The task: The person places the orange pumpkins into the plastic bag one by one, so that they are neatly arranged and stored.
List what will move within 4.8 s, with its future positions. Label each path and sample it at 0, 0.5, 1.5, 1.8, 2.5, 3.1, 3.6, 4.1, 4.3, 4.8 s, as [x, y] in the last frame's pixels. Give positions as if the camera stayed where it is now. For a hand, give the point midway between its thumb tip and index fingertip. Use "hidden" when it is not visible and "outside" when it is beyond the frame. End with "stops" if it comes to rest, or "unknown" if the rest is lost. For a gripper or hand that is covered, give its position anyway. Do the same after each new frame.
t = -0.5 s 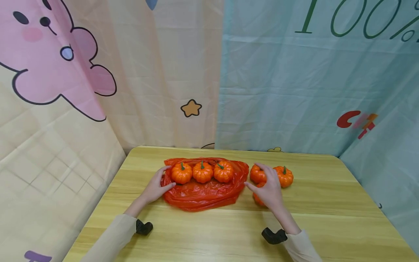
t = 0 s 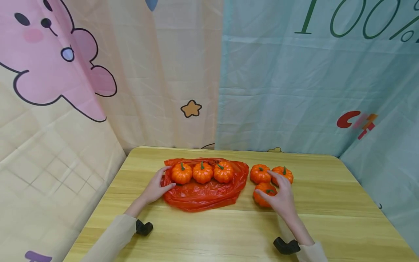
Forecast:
small orange pumpkin: [264, 194] [264, 194] [266, 194] [266, 194] [263, 194] [256, 187] [241, 181] [221, 177] [214, 178] [198, 180]
right hand: [262, 182] [267, 191] [267, 194] [267, 194] [264, 193] [255, 188] [241, 181] [221, 177] [213, 177] [196, 180]

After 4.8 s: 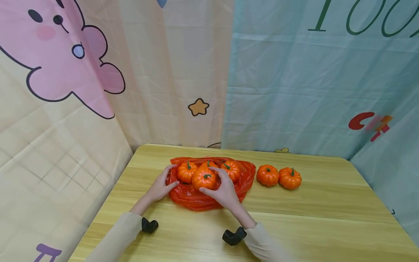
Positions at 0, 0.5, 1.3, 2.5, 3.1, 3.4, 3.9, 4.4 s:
small orange pumpkin: [204, 179] [197, 181] [192, 188] stops
right hand: [203, 179] [195, 181] [188, 189] [189, 189] [200, 186] [209, 185] [233, 187] [263, 186]

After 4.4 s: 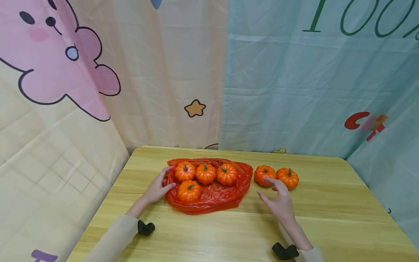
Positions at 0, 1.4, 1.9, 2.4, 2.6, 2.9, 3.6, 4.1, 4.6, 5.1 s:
small orange pumpkin: [287, 178] [287, 178] [287, 177] [287, 178] [287, 178] [288, 178] [290, 183] [290, 189] [285, 194] [276, 193]
right hand: [260, 187] [293, 177] [290, 177] [290, 178] [290, 178] [290, 178] [292, 183] [293, 189] [287, 194] [277, 193]

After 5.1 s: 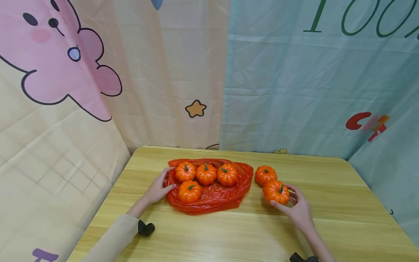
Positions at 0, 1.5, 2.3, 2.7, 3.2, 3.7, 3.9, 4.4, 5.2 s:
small orange pumpkin: [276, 193] [233, 181] [216, 182] [214, 186] [214, 189] [213, 191] stops
right hand: [278, 193] [234, 181] [216, 182] [214, 186] [213, 191] stops

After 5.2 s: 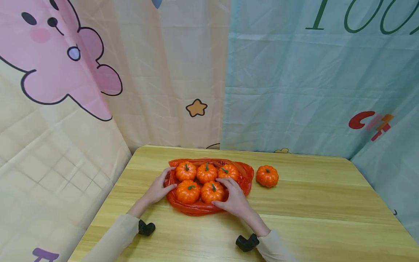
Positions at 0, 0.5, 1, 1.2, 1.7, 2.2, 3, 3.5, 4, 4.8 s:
small orange pumpkin: [267, 176] [267, 176] [267, 176] [267, 176] [267, 176] [267, 176] [267, 175] [267, 176] [267, 174] [249, 170]
right hand: [212, 192] [221, 193] [231, 190] [240, 185] [257, 176] [267, 171] [268, 174] [268, 175] [268, 173] [249, 171]

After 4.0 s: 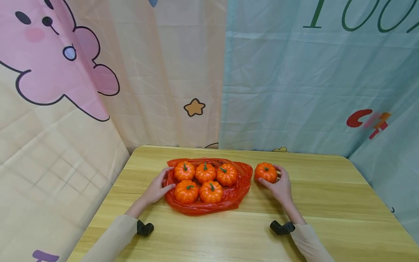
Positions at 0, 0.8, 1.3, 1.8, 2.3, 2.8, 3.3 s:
small orange pumpkin: [266, 173] [248, 169] [233, 177] [233, 187] stops
right hand: [266, 172] [247, 170] [232, 178] [231, 188] stops

